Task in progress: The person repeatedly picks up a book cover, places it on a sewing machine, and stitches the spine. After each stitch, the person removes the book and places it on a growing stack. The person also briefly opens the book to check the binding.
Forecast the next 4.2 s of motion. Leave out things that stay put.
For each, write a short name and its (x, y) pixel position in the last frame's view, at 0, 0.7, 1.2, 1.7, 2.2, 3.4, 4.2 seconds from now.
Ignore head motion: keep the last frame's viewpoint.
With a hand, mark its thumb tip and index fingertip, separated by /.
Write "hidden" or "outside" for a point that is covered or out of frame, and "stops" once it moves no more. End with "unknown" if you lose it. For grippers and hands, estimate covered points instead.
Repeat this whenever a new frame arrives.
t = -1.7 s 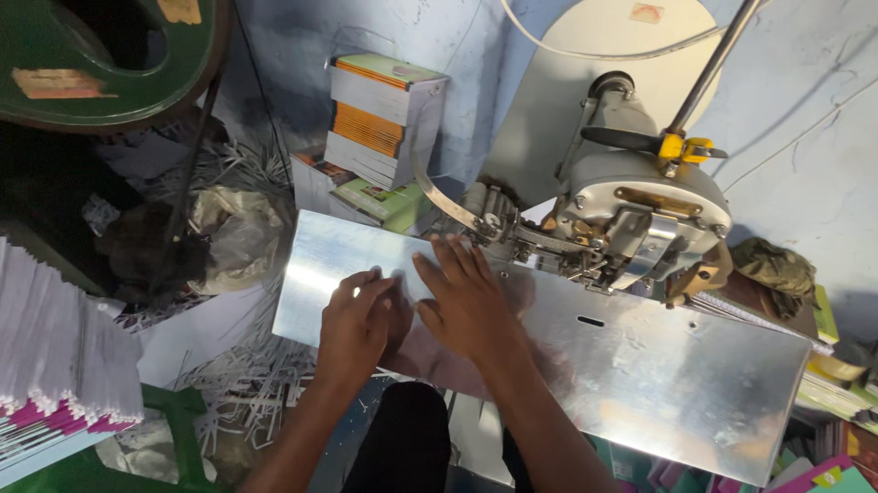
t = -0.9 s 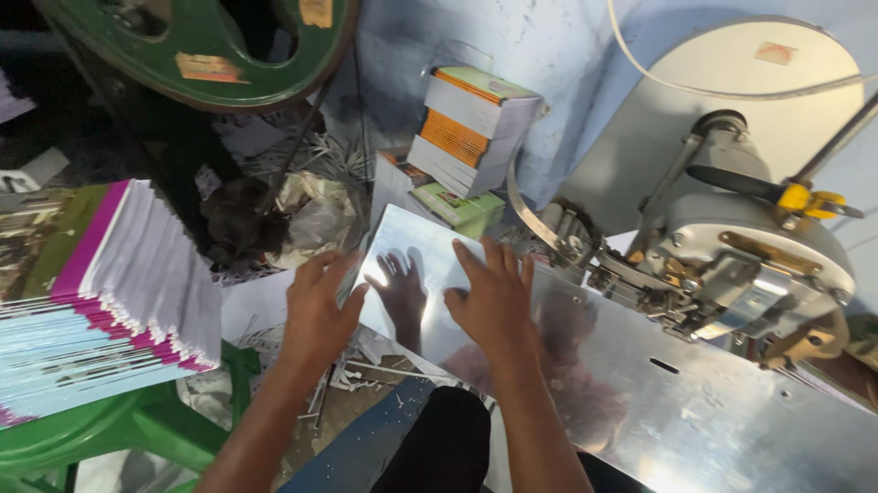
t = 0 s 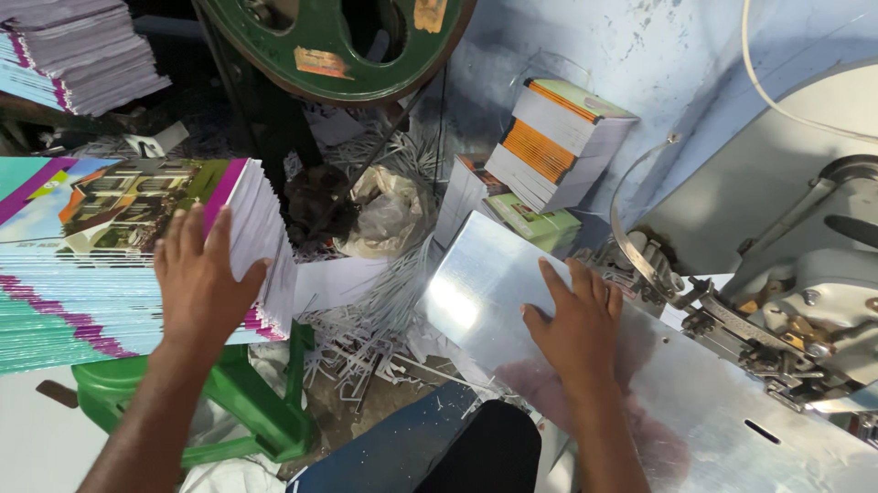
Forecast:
teal and blue booklet with magenta stripes: (85, 203) (85, 203) (75, 207) (121, 219) (183, 229) (247, 240) (261, 238)
left hand: (264, 265)/(221, 211) (233, 272)/(200, 224) (216, 270)/(214, 237) (290, 280)/(285, 252) (372, 302)/(368, 269) (371, 205)/(355, 178) (357, 207)/(340, 191)
right hand: (524, 309)/(543, 263) (524, 310)/(543, 263) (524, 310)/(543, 263) (517, 292)/(545, 257) (421, 267)/(420, 277) (446, 301)/(435, 285) (433, 316)/(455, 278)

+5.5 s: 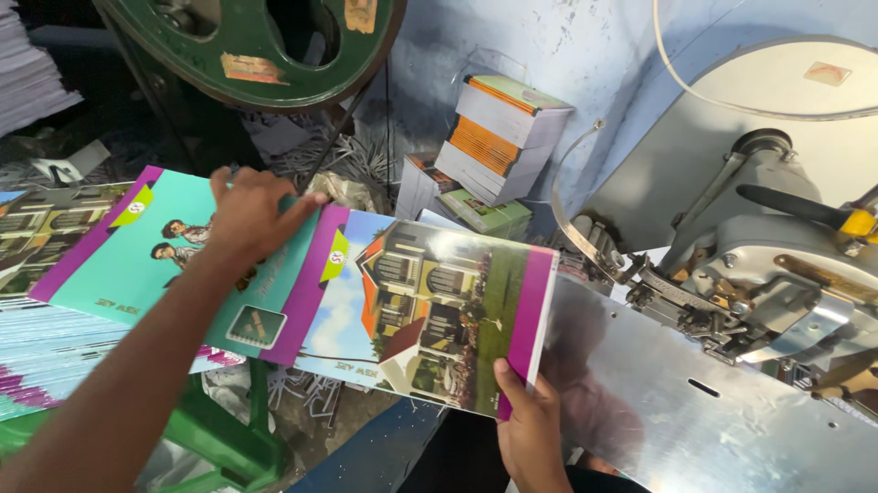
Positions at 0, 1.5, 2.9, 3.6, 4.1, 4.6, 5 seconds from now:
teal and blue booklet with magenta stripes: (302, 285) (362, 262) (339, 273) (338, 236) (336, 219) (363, 242) (393, 266)
left hand: (323, 204)/(293, 204) (140, 211)/(151, 172) (166, 165)/(158, 147) (169, 114)/(161, 96) (169, 93)/(159, 76) (234, 128)/(230, 110) (284, 154)/(284, 136)
right hand: (505, 364)/(493, 348) (553, 370)/(541, 355) (550, 394)/(531, 364) (550, 334)/(531, 315) (538, 316)/(528, 284) (564, 299)/(548, 280) (579, 315)/(584, 353)

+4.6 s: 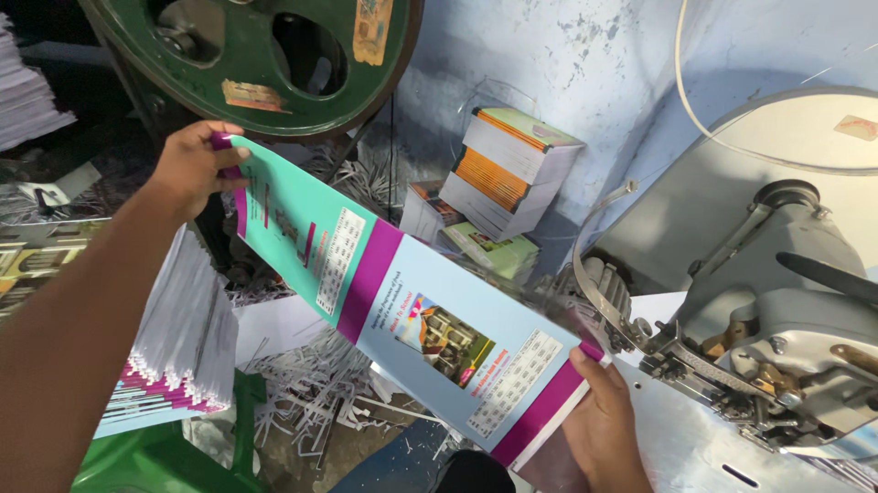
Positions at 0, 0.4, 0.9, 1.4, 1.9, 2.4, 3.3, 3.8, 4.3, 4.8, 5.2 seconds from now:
teal and blue booklet with magenta stripes: (370, 281) (401, 305) (450, 334) (494, 354) (508, 365) (512, 368) (522, 372) (545, 384) (577, 405) (586, 410) (604, 419)
left hand: (242, 154)/(239, 135) (292, 181)/(292, 162) (342, 216)/(347, 197) (384, 233)/(388, 218) (394, 238)/(398, 222) (399, 240)/(403, 225) (403, 242)/(408, 226) (419, 255)/(422, 228) (447, 271)/(445, 247) (454, 274)/(451, 248) (469, 279)/(466, 253)
right hand: (582, 354)/(565, 330) (595, 368)/(600, 407) (651, 401)/(678, 435) (706, 431)/(760, 466) (738, 448)/(780, 421) (743, 449)/(780, 422) (751, 447)/(793, 422) (743, 453)/(786, 420) (780, 475)/(828, 462) (794, 481)/(839, 463) (760, 459)/(795, 423)

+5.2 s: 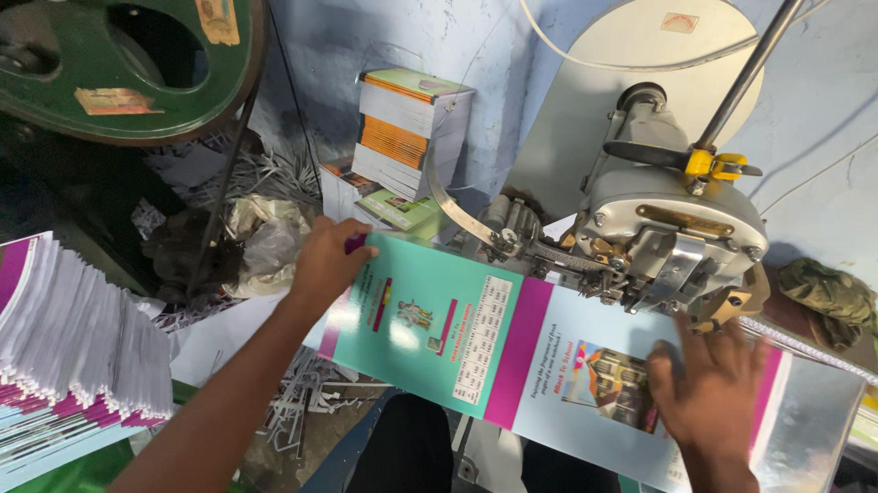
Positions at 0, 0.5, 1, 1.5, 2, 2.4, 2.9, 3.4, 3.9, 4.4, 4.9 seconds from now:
teal and blue booklet with magenta stripes: (519, 352) (541, 361) (559, 364) (574, 371) (618, 386) (637, 390) (646, 390) (664, 398) (695, 410) (715, 419) (731, 423)
left hand: (375, 252)/(366, 228) (394, 259)/(387, 233) (407, 263)/(401, 238) (419, 270)/(406, 236) (440, 293)/(440, 267) (452, 298)/(456, 274) (458, 300)/(461, 275) (477, 303)/(479, 279) (507, 315)/(512, 293) (525, 320)/(533, 301) (537, 324)/(548, 305)
right hand: (657, 352)/(682, 312) (651, 356)/(666, 314) (672, 360)/(688, 319) (664, 351)/(706, 330) (625, 353)/(663, 309) (644, 358)/(682, 315) (652, 359)/(687, 314) (654, 356)/(705, 327) (649, 366)/(677, 318) (673, 372)/(709, 337) (658, 368)/(706, 328)

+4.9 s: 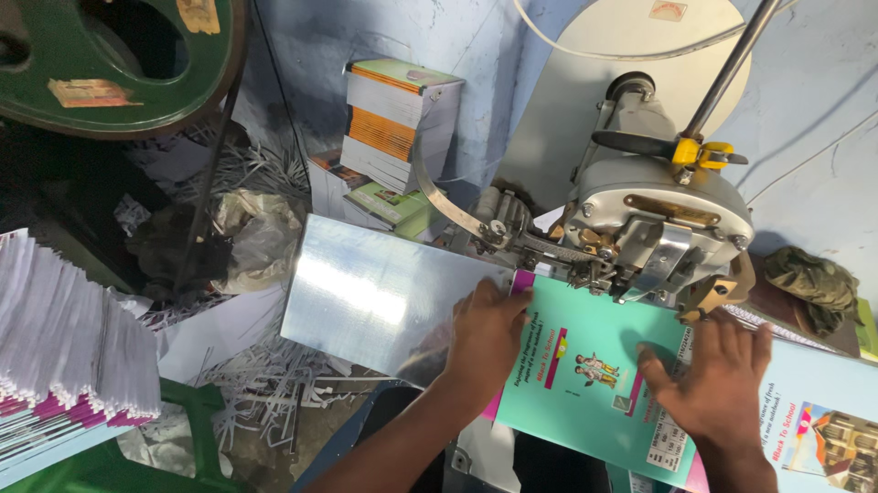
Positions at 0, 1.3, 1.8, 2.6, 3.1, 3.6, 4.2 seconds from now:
teal and blue booklet with magenta stripes: (713, 411) (804, 412) (800, 429) (809, 444) (846, 450) outside outside
left hand: (522, 315)/(533, 296) (571, 350)/(574, 312) (572, 347)/(576, 311) (581, 359)/(593, 316) (611, 380)/(609, 324) (651, 437)/(667, 370) (658, 454)/(679, 390)
right hand: (644, 358)/(690, 317) (656, 364)/(689, 324) (663, 366)/(692, 316) (784, 414)/(747, 318) (837, 405)/(838, 361) outside outside

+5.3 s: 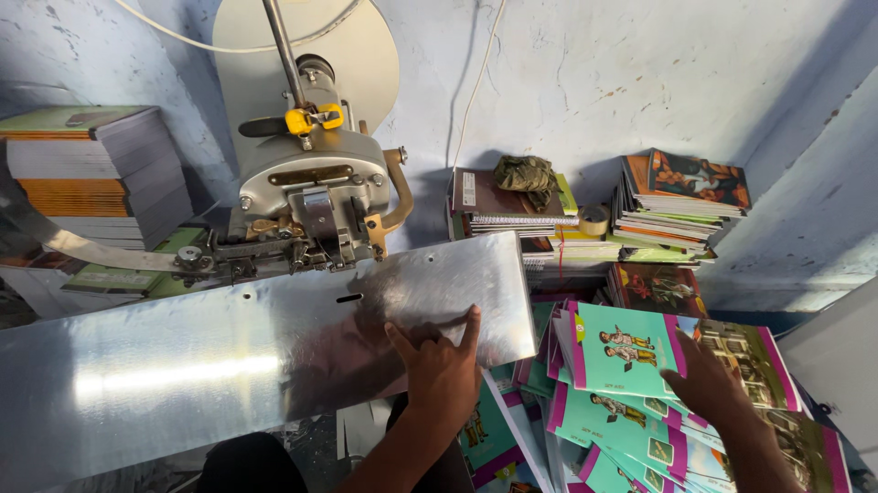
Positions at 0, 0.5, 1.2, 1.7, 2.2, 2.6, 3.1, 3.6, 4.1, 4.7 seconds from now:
teal and blue booklet with magenta stripes: (679, 359) (652, 352) (652, 352) (652, 352) hidden hidden hidden hidden hidden hidden
left hand: (474, 366)/(473, 310) (450, 370)/(438, 337) (298, 367)/(271, 333) (228, 399)/(196, 363) (107, 449)/(61, 418) outside outside outside outside outside
right hand: (664, 374)/(683, 333) (549, 307)/(564, 259) (369, 339)/(366, 301) (251, 353)/(226, 321) (158, 350)/(145, 298) (149, 353)/(148, 304) (147, 362)/(151, 310) (145, 366)/(153, 310) (143, 370)/(150, 313) (141, 360)/(144, 311)

